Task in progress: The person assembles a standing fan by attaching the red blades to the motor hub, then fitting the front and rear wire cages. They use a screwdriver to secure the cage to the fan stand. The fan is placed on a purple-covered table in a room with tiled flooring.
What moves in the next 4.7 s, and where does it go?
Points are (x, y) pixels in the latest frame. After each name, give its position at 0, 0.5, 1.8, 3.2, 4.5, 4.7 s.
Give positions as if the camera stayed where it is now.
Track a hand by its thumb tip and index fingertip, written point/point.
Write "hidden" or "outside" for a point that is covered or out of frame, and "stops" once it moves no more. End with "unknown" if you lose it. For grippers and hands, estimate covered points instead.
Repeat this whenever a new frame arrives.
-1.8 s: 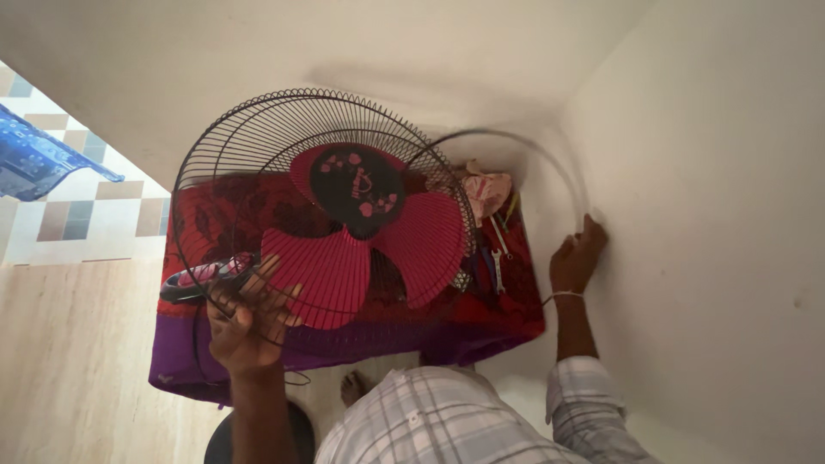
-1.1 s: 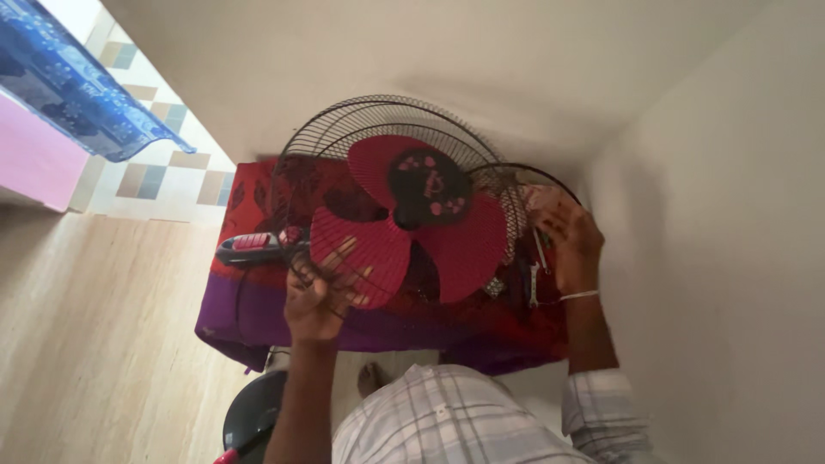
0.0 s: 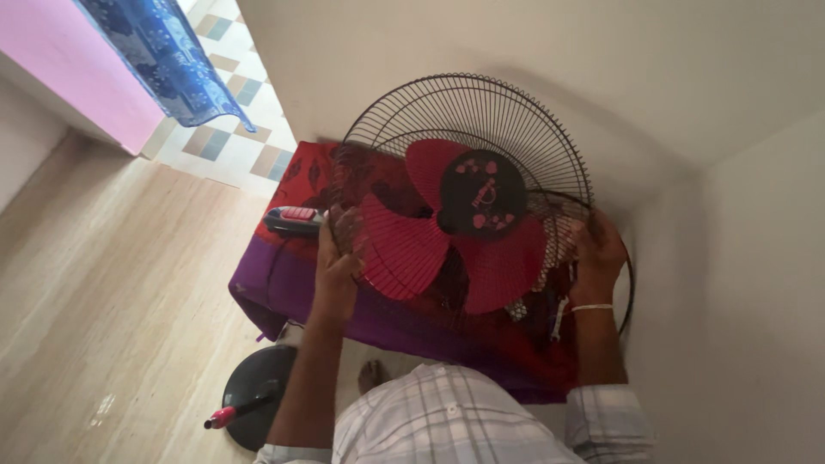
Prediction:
front wire fan cage with floral centre cap: (481, 193) (462, 201) (460, 211) (468, 208) (457, 204) (457, 204)
left hand: (356, 258)/(337, 202) (371, 243)/(318, 227) (375, 248)/(328, 232) (332, 235)/(342, 226) (305, 232)/(306, 219) (298, 226)/(296, 210)
right hand: (575, 222)/(589, 208) (549, 220)/(559, 222) (541, 234)/(562, 225) (564, 250)/(557, 239) (566, 287)/(567, 283) (572, 320)/(582, 319)

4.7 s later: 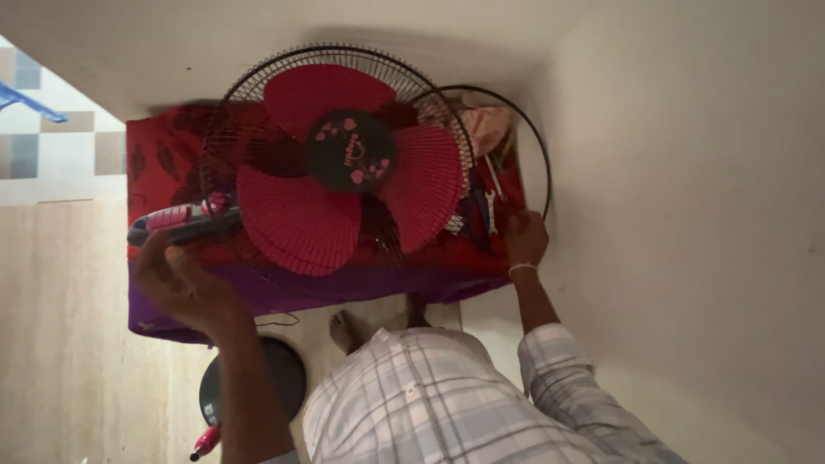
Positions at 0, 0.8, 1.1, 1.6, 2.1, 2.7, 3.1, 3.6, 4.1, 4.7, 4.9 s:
black fan cage rim ring: (462, 174) (478, 184) (513, 201) (648, 288) (581, 202) (667, 177) (462, 173) (415, 166) (394, 185) (360, 186) (353, 199)
left hand: (170, 252)/(158, 235) (183, 306)/(188, 293) (240, 321)/(242, 311) (320, 349)/(330, 336) (441, 396)/(422, 322) (370, 307)/(370, 286) (295, 314)/(303, 291) (281, 307)/(288, 288) (281, 308)/(290, 289) (254, 281)/(227, 258) (235, 266)/(212, 247)
right hand: (513, 215)/(521, 211) (506, 259)/(504, 269) (543, 249)/(537, 249) (565, 270)/(569, 263) (474, 324)/(470, 312) (451, 316)/(442, 304) (463, 319)/(460, 310) (526, 251)/(548, 232) (565, 227)/(566, 188) (529, 205)/(514, 180) (504, 199)/(500, 165)

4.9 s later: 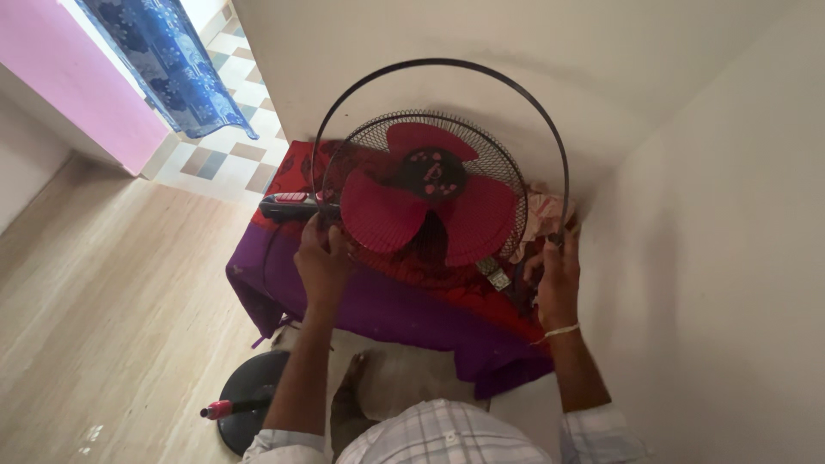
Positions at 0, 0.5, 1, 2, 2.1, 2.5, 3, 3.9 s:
left hand: (333, 227)/(323, 211) (335, 216)/(328, 206) (336, 215)/(330, 209) (340, 223)/(328, 214) (339, 227)/(328, 218) (343, 235)/(330, 226) (347, 238)/(333, 229) (351, 242)/(340, 231)
right hand: (551, 238)/(553, 218) (530, 219)/(547, 199) (529, 221)/(548, 200) (522, 234)/(533, 216) (521, 234)/(533, 216) (526, 243)/(540, 224) stops

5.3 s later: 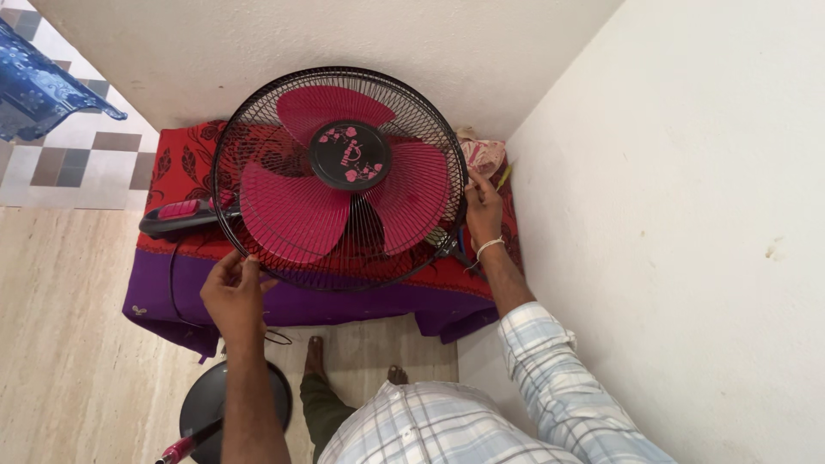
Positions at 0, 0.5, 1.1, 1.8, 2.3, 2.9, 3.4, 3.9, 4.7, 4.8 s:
front wire fan cage with floral centre cap: (349, 155) (349, 155) (349, 155) (349, 155) (339, 140) (343, 141) (345, 132) stops
black fan cage rim ring: (339, 179) (339, 182) (344, 182) (349, 184) (358, 180) (357, 182) stops
left hand: (251, 257)/(246, 249) (243, 252)/(244, 250) (234, 234)/(227, 225) (228, 211)/(219, 203) (230, 164)/(232, 145) (231, 141)/(241, 125) stops
right hand: (467, 186)/(466, 171) (465, 170)/(464, 163) (459, 145)/(456, 143) (450, 127)/(444, 128) (446, 118)/(442, 114) (438, 108)/(432, 110) (431, 103)/(422, 102) stops

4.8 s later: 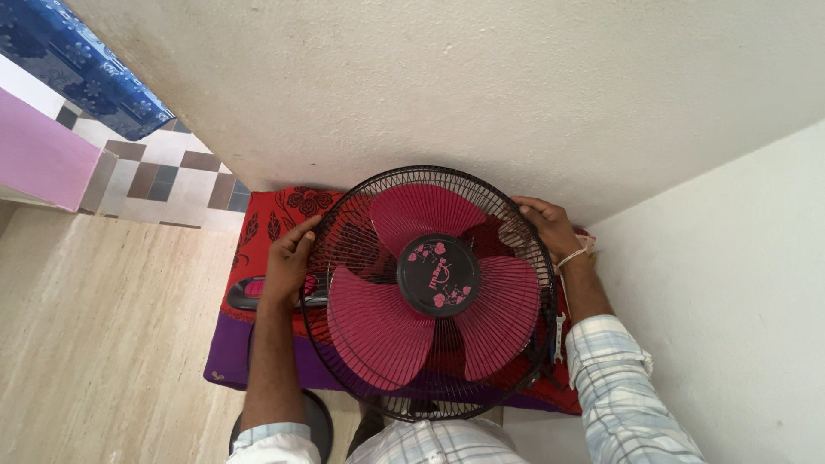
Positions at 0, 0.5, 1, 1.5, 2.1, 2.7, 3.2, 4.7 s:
front wire fan cage with floral centre cap: (438, 276) (436, 277) (437, 278) (439, 280) (443, 280) (449, 273) (449, 275) (451, 290)
black fan cage rim ring: (428, 286) (429, 287) (429, 289) (430, 290) (432, 293) (440, 287) (437, 290) (432, 304)
left hand: (311, 232)/(320, 218) (310, 235)/(317, 220) (310, 234)/(317, 220) (307, 251)/(311, 237) (303, 307)/(299, 288) (319, 344)/(303, 307) (321, 360)/(300, 312) (334, 400)/(320, 373)
right hand: (520, 208)/(510, 200) (521, 210)/(511, 202) (521, 211)/(510, 203) (530, 220)/(517, 210) (545, 242)/(536, 228) (560, 259)/(552, 243) (563, 277)/(555, 261) (570, 331)/(557, 314)

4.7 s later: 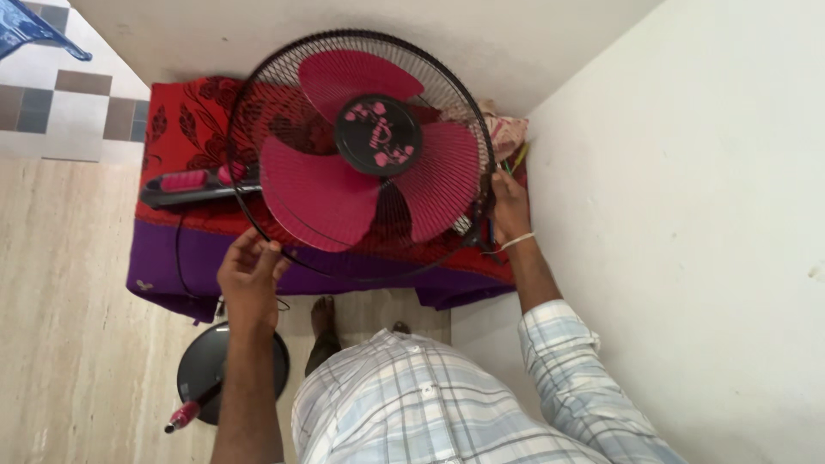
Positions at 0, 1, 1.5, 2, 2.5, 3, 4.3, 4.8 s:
left hand: (276, 245)/(259, 227) (309, 265)/(284, 252) (345, 270)/(348, 274) (380, 267)/(380, 272) (387, 270)/(380, 272) (404, 270)/(382, 269) (432, 263)/(426, 258) (437, 254)/(437, 254)
right hand: (494, 174)/(483, 165) (485, 194)/(491, 166) (482, 207)/(490, 172) (480, 216)/(485, 183) (478, 217)/(489, 186) (478, 217)/(487, 185) (471, 221)/(465, 206) (466, 229)/(464, 208)

